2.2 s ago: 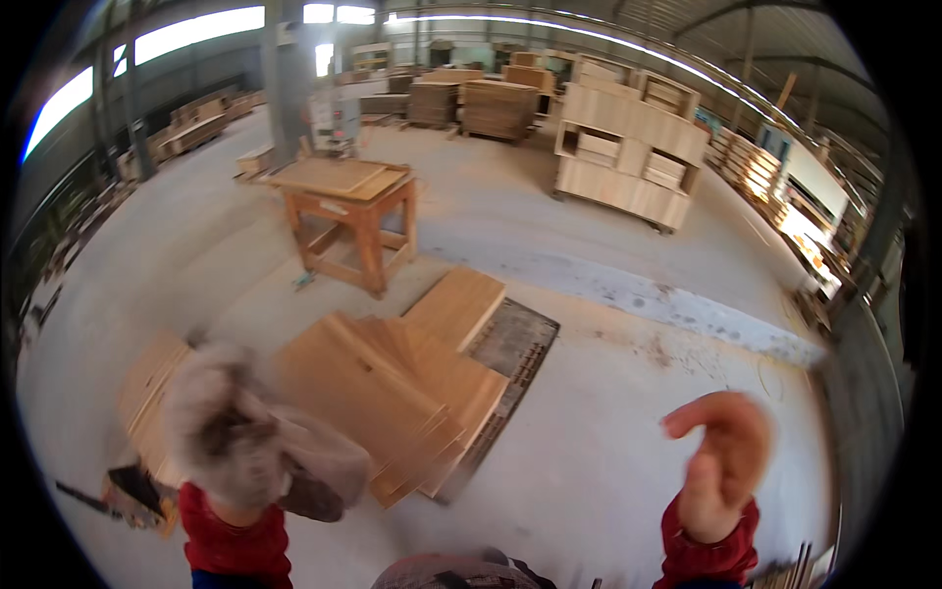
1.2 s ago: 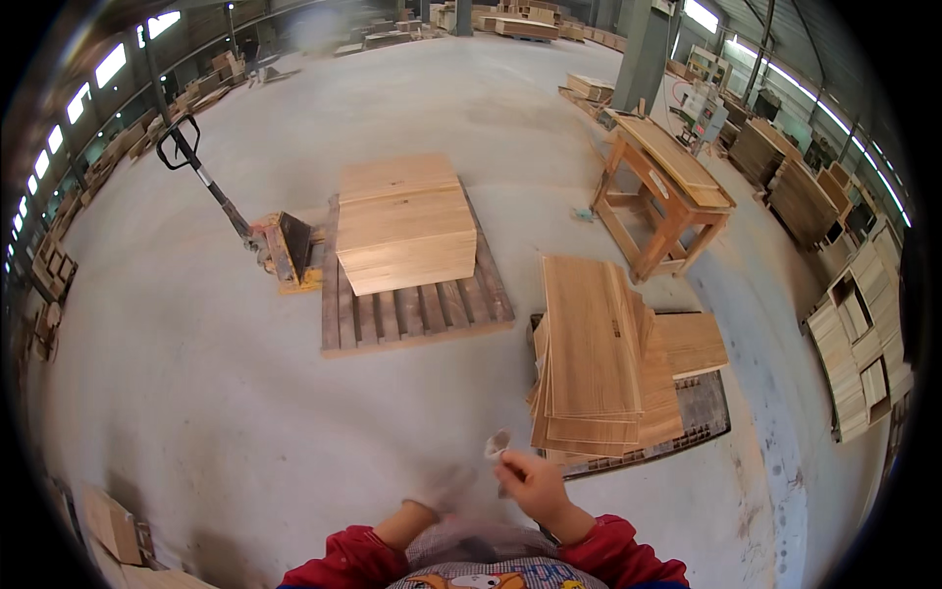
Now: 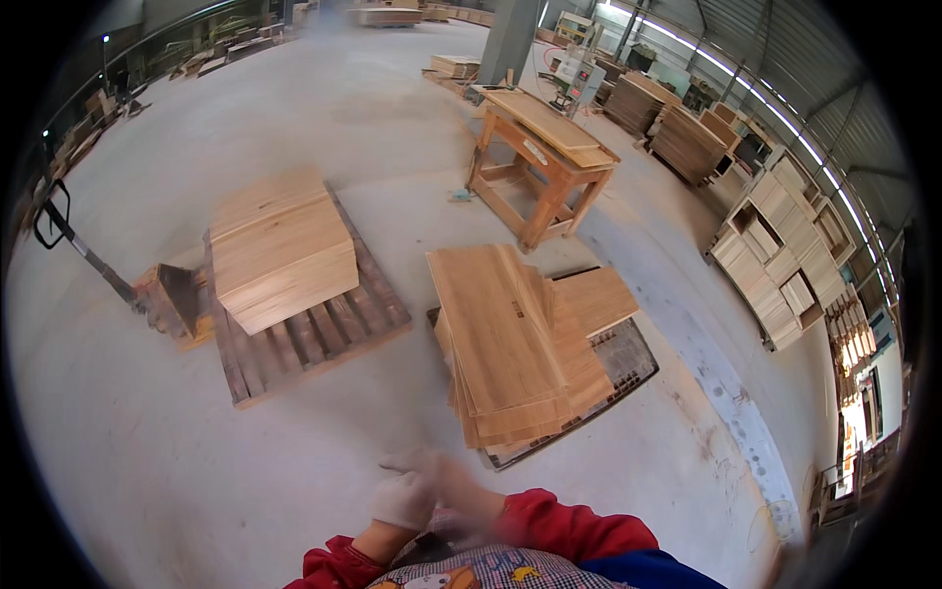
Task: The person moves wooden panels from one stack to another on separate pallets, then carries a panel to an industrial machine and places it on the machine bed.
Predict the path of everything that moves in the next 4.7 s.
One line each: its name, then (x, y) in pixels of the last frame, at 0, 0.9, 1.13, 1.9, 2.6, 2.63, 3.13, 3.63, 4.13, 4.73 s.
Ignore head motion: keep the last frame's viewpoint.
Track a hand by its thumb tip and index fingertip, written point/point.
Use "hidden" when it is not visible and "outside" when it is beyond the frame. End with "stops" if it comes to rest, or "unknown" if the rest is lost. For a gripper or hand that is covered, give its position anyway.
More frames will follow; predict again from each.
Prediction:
left hand: (436, 488)/(428, 490) (436, 518)/(440, 518) (434, 506)/(443, 508) (423, 515)/(426, 510) (401, 506)/(422, 495) (394, 515)/(411, 498) (381, 527)/(383, 514) (394, 508)/(400, 504) (414, 388)/(420, 393) (429, 286)/(424, 286)
right hand: (413, 480)/(399, 460) (391, 461)/(357, 469) (377, 533)/(355, 521) (372, 542)/(342, 553) (293, 532)/(254, 463) (294, 514)/(267, 443) (325, 472)/(325, 440) (353, 453)/(355, 460) (421, 399)/(420, 403) (503, 439)/(500, 444)

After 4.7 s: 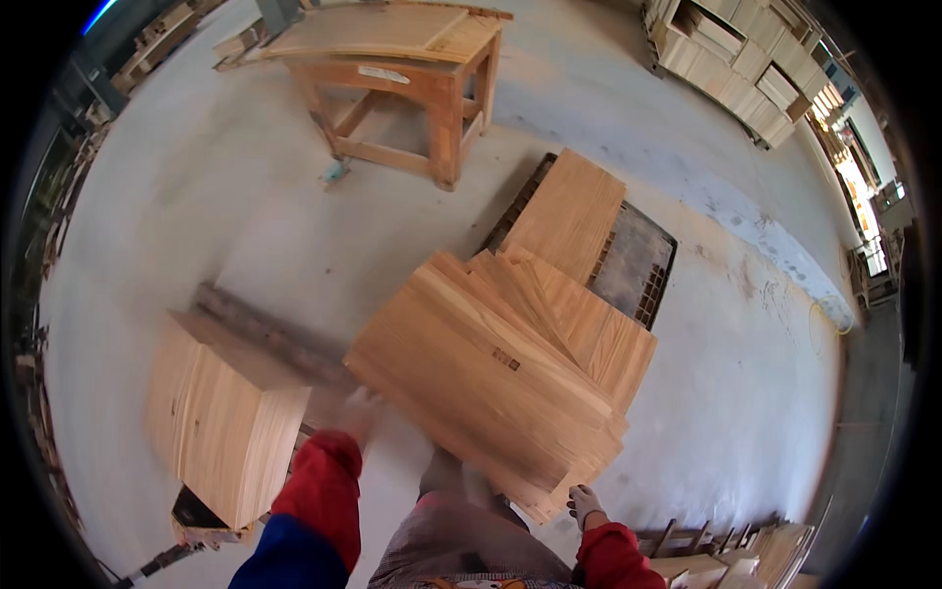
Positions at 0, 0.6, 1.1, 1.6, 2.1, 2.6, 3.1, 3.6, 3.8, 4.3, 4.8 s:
bundle of wooden panels: (474, 387) (477, 389) (480, 418) (486, 435) (492, 391) (487, 428) (499, 428) (467, 489) (425, 512) (302, 514) (237, 467)
left hand: (384, 398)/(378, 396) (385, 331)/(371, 315) (378, 384)/(362, 368) (374, 400)/(365, 396) (344, 381)/(338, 370) (358, 416)/(342, 393) (387, 420)/(371, 394) (354, 481)/(344, 486) (330, 524)/(333, 531) (259, 553)/(271, 556) (224, 524)/(234, 529)
right hand: (571, 489)/(570, 491) (562, 473)/(566, 472) (583, 478)/(586, 477) (607, 442)/(605, 450) (636, 392)/(632, 388) (655, 442)/(652, 416) (661, 431)/(663, 412) (627, 426)/(625, 429) (576, 428)/(576, 432) (379, 404)/(396, 390) (248, 360)/(266, 359)

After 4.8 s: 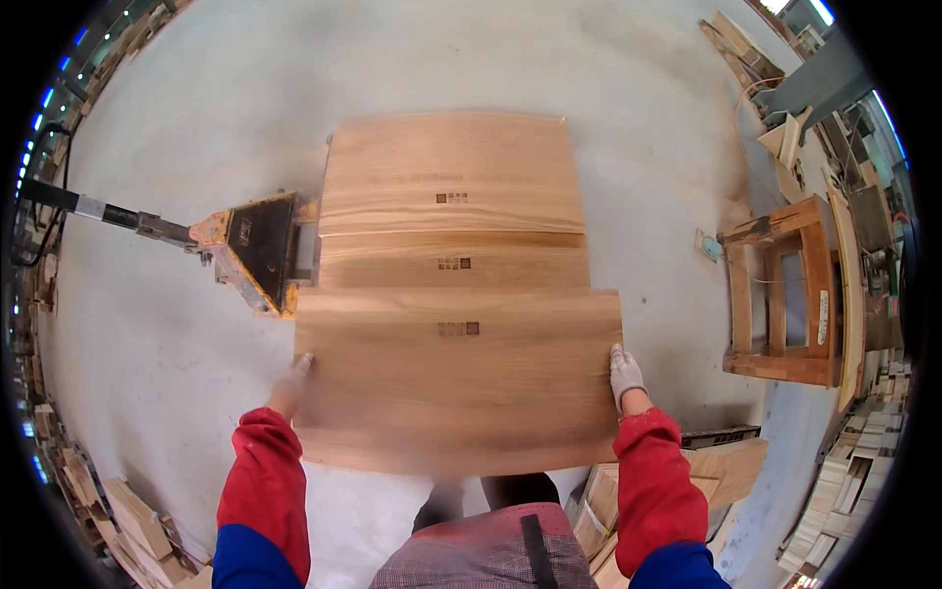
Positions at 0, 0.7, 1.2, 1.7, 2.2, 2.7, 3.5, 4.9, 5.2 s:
bundle of wooden panels: (459, 380) (445, 294) (453, 313) (455, 312) (452, 314) (454, 302) (677, 447) stops
bundle of wooden panels: (704, 493) (704, 493) (704, 493) (704, 493) (704, 493) (704, 493) (704, 493) (664, 552) (662, 557)
left hand: (310, 354)/(302, 354) (304, 351)/(290, 348) (307, 361)/(307, 365) (314, 363)/(312, 370) (303, 362)/(322, 373) (305, 352)/(305, 359) (414, 487)/(417, 474) (675, 442)/(675, 422) (659, 464)/(658, 444)
right hand: (619, 344)/(614, 353) (623, 344)/(638, 332) (593, 364)/(596, 364) (599, 362)/(599, 362) (606, 378)/(599, 374) (595, 354)/(594, 358) outside outside outside

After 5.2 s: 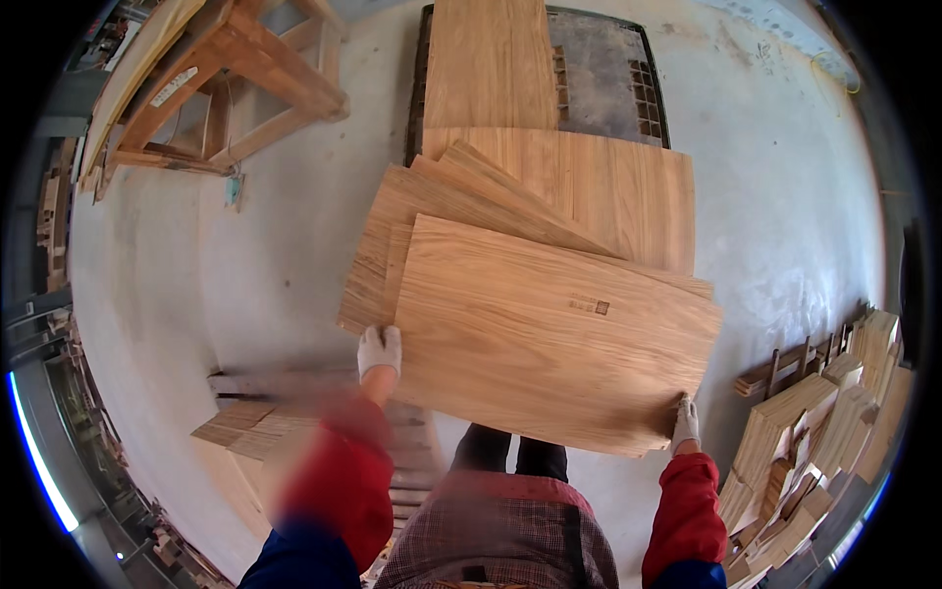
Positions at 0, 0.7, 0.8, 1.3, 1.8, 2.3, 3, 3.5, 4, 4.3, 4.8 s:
bundle of wooden panels: (548, 336) (540, 361) (539, 363) (529, 363) (479, 432) (469, 443) (435, 577) (365, 571) (314, 531) (302, 520) (298, 523)
left hand: (393, 328)/(373, 325) (397, 366)/(382, 364) (393, 357)/(389, 360) (359, 379)/(355, 367) (329, 399)/(320, 372) (348, 396)/(340, 374) (410, 560)/(420, 554) outside/(394, 581) (348, 574)/(359, 566) (343, 564)/(351, 563) (361, 567)/(371, 562)
right hand: (688, 395)/(683, 395) (694, 363)/(690, 365) (692, 359)/(687, 363) (724, 321)/(722, 313) (753, 350)/(748, 303) (746, 338)/(741, 296) (608, 402)/(613, 391) (307, 475)/(319, 456) (251, 443)/(263, 426) (241, 432)/(246, 412) (280, 460)/(287, 443)

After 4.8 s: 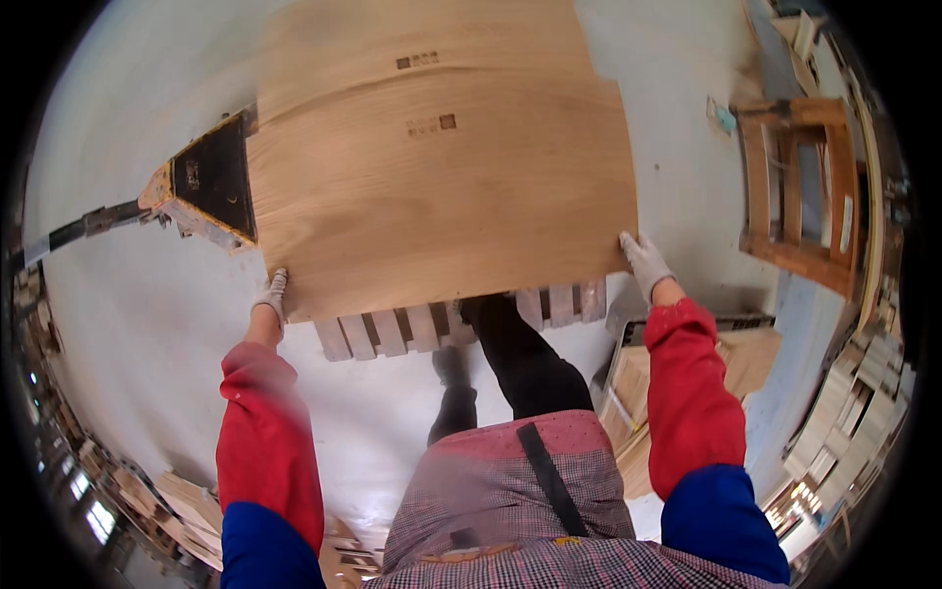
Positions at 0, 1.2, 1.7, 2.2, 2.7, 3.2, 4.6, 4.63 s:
bundle of wooden panels: (445, 191) (448, 199) (463, 197) (465, 185) (489, 181) (510, 200) (645, 308) (472, 207)
left hand: (281, 270)/(281, 273) (277, 297)/(265, 278) (238, 224)/(231, 204) (371, 101)/(362, 104) (362, 99)/(352, 101) (314, 223)/(288, 198) (241, 274)/(241, 279) (243, 274)/(240, 280)
right hand: (624, 236)/(622, 233) (613, 252)/(619, 235) (535, 295)/(536, 285) (443, 314)/(446, 301) (437, 315)/(436, 317) (536, 305)/(535, 296) (605, 276)/(620, 257) (600, 281)/(620, 262)

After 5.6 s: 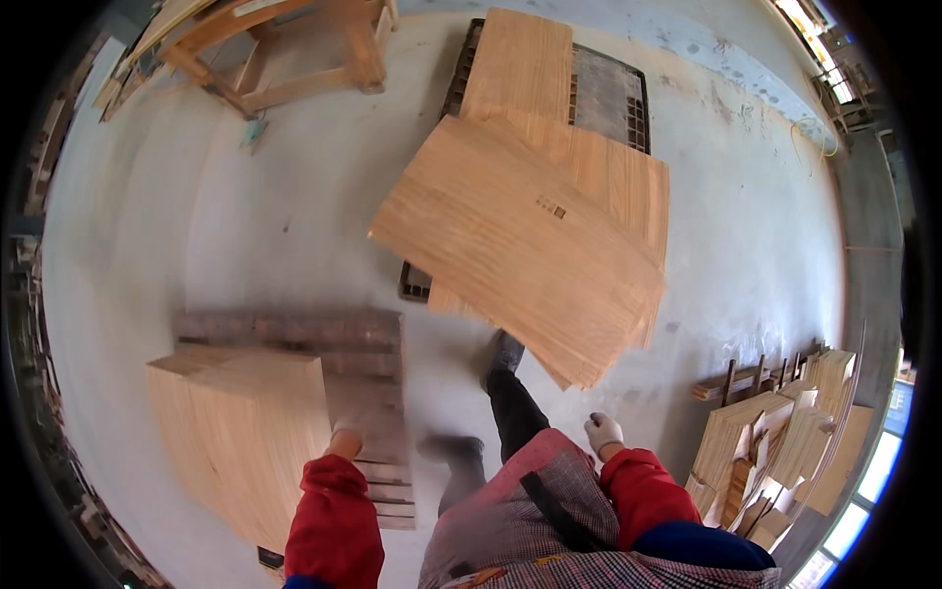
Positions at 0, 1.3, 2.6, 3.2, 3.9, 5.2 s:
bundle of wooden panels: (518, 247) (526, 244) (521, 259) (495, 269) (428, 428) (225, 476)
left hand: (369, 415)/(363, 409) (416, 225)/(391, 219) (354, 251)/(363, 242) (362, 260)/(361, 247) (331, 460)/(337, 462) (270, 538)/(277, 541)
right hand: (588, 422)/(591, 416) (640, 345)/(639, 348) (704, 291)/(697, 275) (692, 288)/(689, 275) (624, 316)/(626, 311) (201, 352)/(207, 331)

